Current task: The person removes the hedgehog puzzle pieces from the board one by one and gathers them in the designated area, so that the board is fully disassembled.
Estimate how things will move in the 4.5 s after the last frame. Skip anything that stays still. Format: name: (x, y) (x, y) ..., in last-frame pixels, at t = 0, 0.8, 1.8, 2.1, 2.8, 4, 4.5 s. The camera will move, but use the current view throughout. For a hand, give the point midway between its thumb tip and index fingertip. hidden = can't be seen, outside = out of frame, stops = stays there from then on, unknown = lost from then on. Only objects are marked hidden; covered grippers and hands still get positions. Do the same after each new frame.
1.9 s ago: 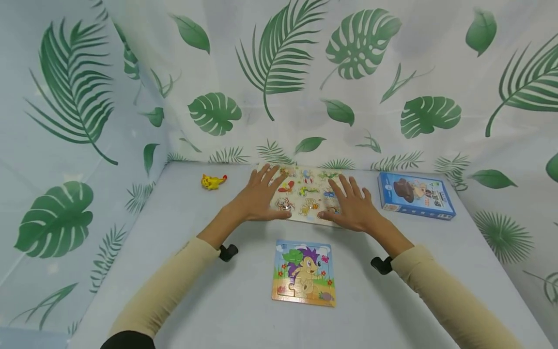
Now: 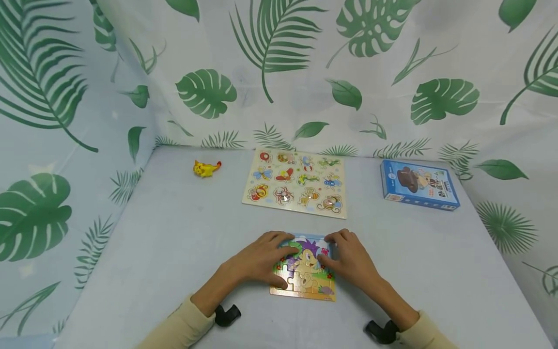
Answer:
jigsaw piece with pink butterfly and cloud: (319, 248) (319, 248) (320, 247) (320, 247) (320, 246) (395, 248) (394, 249)
right hand: (331, 249) (331, 243) (332, 243) (333, 243) (336, 238) (410, 241) (409, 241)

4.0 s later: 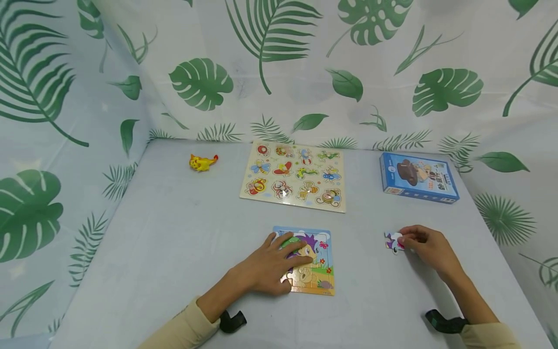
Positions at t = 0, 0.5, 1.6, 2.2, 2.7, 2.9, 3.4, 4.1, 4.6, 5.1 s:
right hand: (409, 235) (408, 236) (408, 236) (367, 233) (323, 242) (320, 243) (321, 240) (321, 241) (322, 240) (319, 236)

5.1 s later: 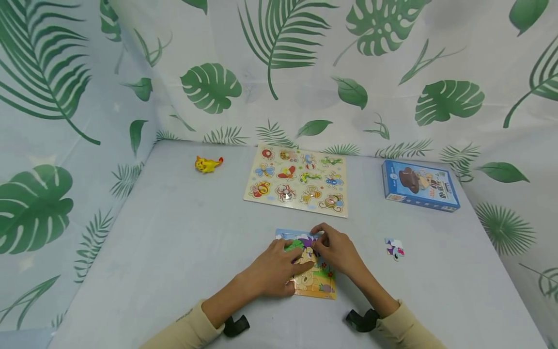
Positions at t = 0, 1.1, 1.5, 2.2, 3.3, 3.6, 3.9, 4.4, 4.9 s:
jigsaw piece with purple spikes and green tab: (305, 242) (332, 246) (369, 245) stops
right hand: (322, 239) (349, 238) (386, 238) (386, 237) (387, 239) (385, 236) (356, 235) (309, 239) (304, 238)

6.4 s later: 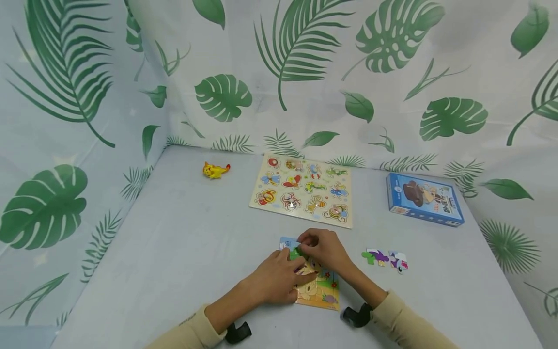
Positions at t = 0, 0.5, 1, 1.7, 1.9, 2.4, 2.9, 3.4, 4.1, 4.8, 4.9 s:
jigsaw piece with sky and green treetop: (293, 248) (310, 246) (353, 252) stops
right hand: (309, 244) (327, 240) (370, 246) (368, 247) (368, 246) (368, 247) (368, 247) (367, 248) (366, 248) (356, 253) (349, 260)

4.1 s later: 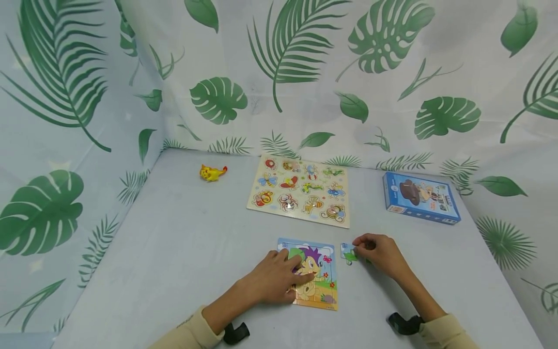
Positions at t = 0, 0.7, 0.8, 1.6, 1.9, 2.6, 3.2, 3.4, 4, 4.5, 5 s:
jigsaw piece with hedgehog snout and red flower: (323, 275) (323, 275) (323, 275) (324, 275) (323, 274) (325, 273) (341, 269) (369, 273) (400, 289) (398, 283) (398, 283)
right hand: (363, 247) (353, 253) (346, 260) (336, 270) (337, 271) (340, 269) (361, 263) (386, 266) (417, 282) stops

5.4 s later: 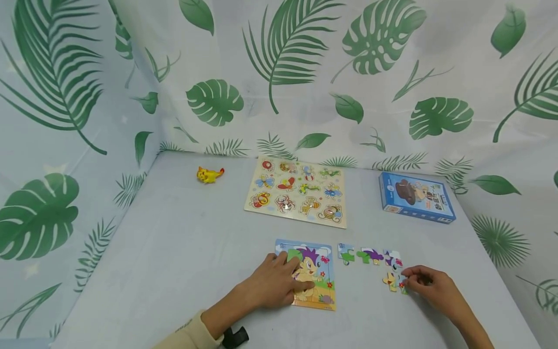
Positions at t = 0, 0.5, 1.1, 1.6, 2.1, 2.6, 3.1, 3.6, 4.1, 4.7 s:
jigsaw piece with beige hedgehog body: (305, 273) (305, 273) (305, 273) (305, 273) (305, 273) (303, 274) (304, 273) (305, 271) (354, 266) (375, 279)
right hand: (412, 278) (413, 279) (412, 279) (404, 265) (329, 263) (318, 269) (318, 266) (322, 262) (369, 260) (388, 273)

